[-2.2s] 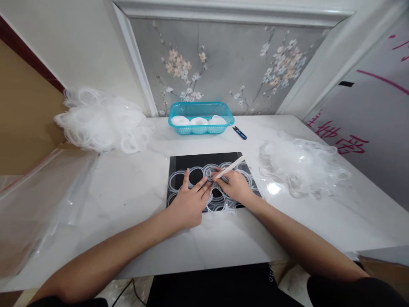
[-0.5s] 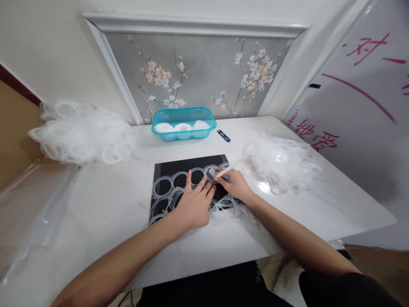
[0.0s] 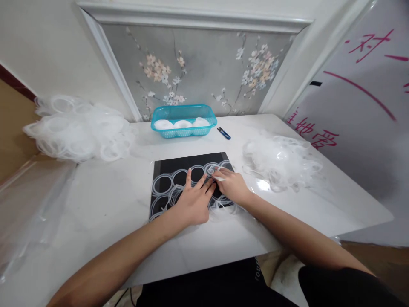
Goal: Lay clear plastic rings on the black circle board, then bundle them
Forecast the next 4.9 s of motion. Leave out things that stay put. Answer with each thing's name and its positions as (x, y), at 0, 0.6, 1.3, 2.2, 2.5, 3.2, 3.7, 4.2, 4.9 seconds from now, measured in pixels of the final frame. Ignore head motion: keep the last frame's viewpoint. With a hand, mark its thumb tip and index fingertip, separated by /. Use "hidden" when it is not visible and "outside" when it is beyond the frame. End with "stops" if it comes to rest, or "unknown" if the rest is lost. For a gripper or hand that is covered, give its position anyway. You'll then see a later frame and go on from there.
white flat stick tool: (218, 178) (233, 169) (235, 167) (235, 171) (274, 116) (234, 168) (235, 146) (225, 165) (226, 165)
left hand: (207, 205)/(218, 184) (219, 196)/(230, 179) (221, 194)/(229, 180) (221, 194)/(230, 180) (219, 196)/(229, 180) (219, 196)/(229, 179) (218, 196)/(229, 181) (210, 200)/(213, 186) (210, 200)/(212, 186)
right hand: (216, 178)/(211, 178) (229, 172)/(225, 173) (231, 170)/(227, 170) (230, 174)/(225, 173) (267, 132)/(265, 132) (229, 170)/(225, 168) (239, 150)/(232, 149) (212, 174)/(210, 175) (213, 174)/(210, 173)

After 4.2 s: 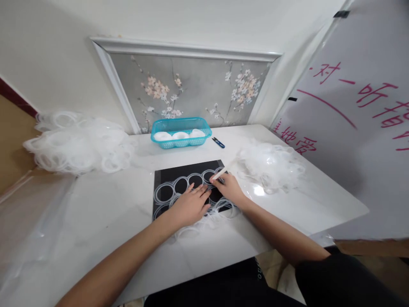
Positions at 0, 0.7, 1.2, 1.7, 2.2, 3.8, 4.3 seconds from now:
white flat stick tool: (222, 171) (223, 171) (221, 149) (259, 123) (265, 145) (222, 161) (218, 169)
bundle of clear plastic rings: hidden hidden hidden hidden (250, 156) (211, 180) (213, 187)
left hand: (210, 205)/(211, 191) (211, 205)/(211, 192) (211, 206)/(211, 192) (207, 207)/(209, 195) (227, 170)/(227, 168) unknown
right hand: (211, 180)/(208, 181) (211, 181)/(209, 179) (222, 155)/(219, 156) (236, 132)/(234, 134) (249, 146)/(250, 146) (208, 169)/(208, 168) (208, 174)/(207, 174)

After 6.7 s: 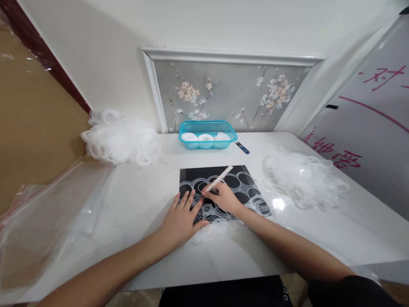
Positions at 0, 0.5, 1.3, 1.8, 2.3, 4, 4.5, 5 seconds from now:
white flat stick tool: (218, 179) (218, 180) (214, 182) (246, 147) (235, 161) hidden hidden (326, 174)
clear plastic ring web sheet: (223, 205) (223, 205) (223, 205) (223, 205) (223, 205) (231, 210) (348, 137) hidden
bundle of clear plastic rings: hidden hidden hidden hidden (218, 171) (267, 180) (355, 237) (268, 181)
left hand: (208, 222)/(202, 198) (209, 221)/(202, 200) (209, 221)/(202, 200) (206, 221)/(201, 200) (206, 225)/(201, 205) (213, 232)/(208, 226) (375, 109)/(349, 114) (273, 196)/(254, 180)
right hand: (203, 192)/(202, 195) (203, 192)/(201, 194) (203, 195)/(200, 196) (224, 147)/(224, 149) (221, 157)/(220, 160) (269, 167)/(268, 163) (391, 217)/(386, 218) (300, 176)/(285, 178)

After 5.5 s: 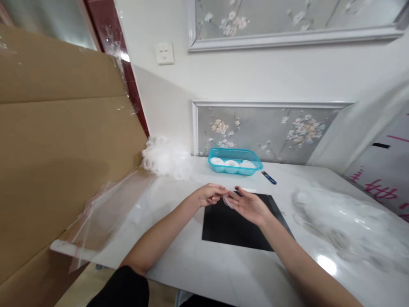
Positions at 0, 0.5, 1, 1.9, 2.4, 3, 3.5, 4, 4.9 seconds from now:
white flat stick tool: (272, 197) (245, 197) stops
bundle of clear plastic rings: (228, 199) (219, 185) (243, 198) (239, 206) (240, 198) (274, 242) (274, 244) (264, 228) (265, 160)
left hand: (231, 192)/(226, 194) (227, 187)/(222, 184) (246, 209)/(242, 210) (246, 216)/(240, 227) (230, 204)/(248, 192) (258, 278)/(273, 279) (267, 294)/(291, 292) (259, 273)/(284, 225) unknown
right hand: (237, 188)/(234, 191) (234, 195)/(225, 198) (260, 182)/(235, 187) (243, 196)/(236, 198) (235, 214)/(230, 213) outside/(280, 226) (364, 241)/(271, 213) (308, 245)/(261, 222) (324, 169)/(257, 151)

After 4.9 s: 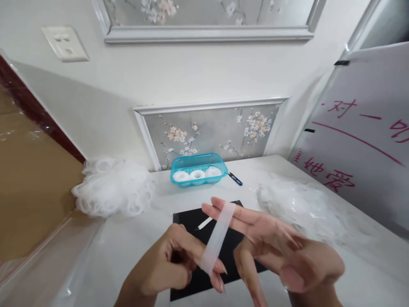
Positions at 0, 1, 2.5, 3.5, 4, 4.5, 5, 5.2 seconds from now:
bundle of clear plastic rings: (218, 236) (223, 232) (211, 243) (216, 232) (220, 232) (213, 237) (212, 229) (212, 226)
right hand: (302, 284)/(210, 202) (286, 240)/(215, 200) outside/(198, 216) (238, 204)/(202, 212) (252, 227)/(206, 214) (217, 281)/(200, 251) (216, 281)/(198, 213) (217, 305)/(200, 211)

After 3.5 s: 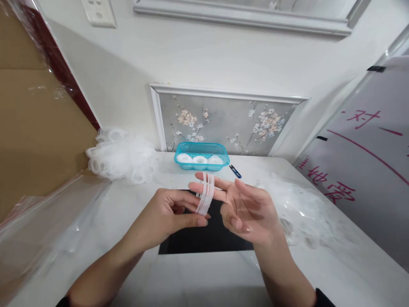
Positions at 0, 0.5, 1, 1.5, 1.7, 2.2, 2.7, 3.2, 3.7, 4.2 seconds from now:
left hand: (208, 222)/(206, 213) (210, 219)/(208, 213) (191, 212)/(202, 194) (202, 203)/(197, 200) (204, 208)/(197, 192) (208, 228)/(206, 226) (209, 203)/(206, 207) (215, 213)/(212, 213) (194, 195)/(202, 191) (204, 223)/(206, 222)
right hand: (230, 174)/(197, 178) (237, 187)/(200, 177) (199, 228)/(189, 209) (198, 230)/(193, 180) (196, 243)/(195, 181) (217, 208)/(189, 181) (210, 199)/(189, 182) (201, 209)/(190, 187) (225, 251)/(187, 206) (208, 204)/(194, 178)

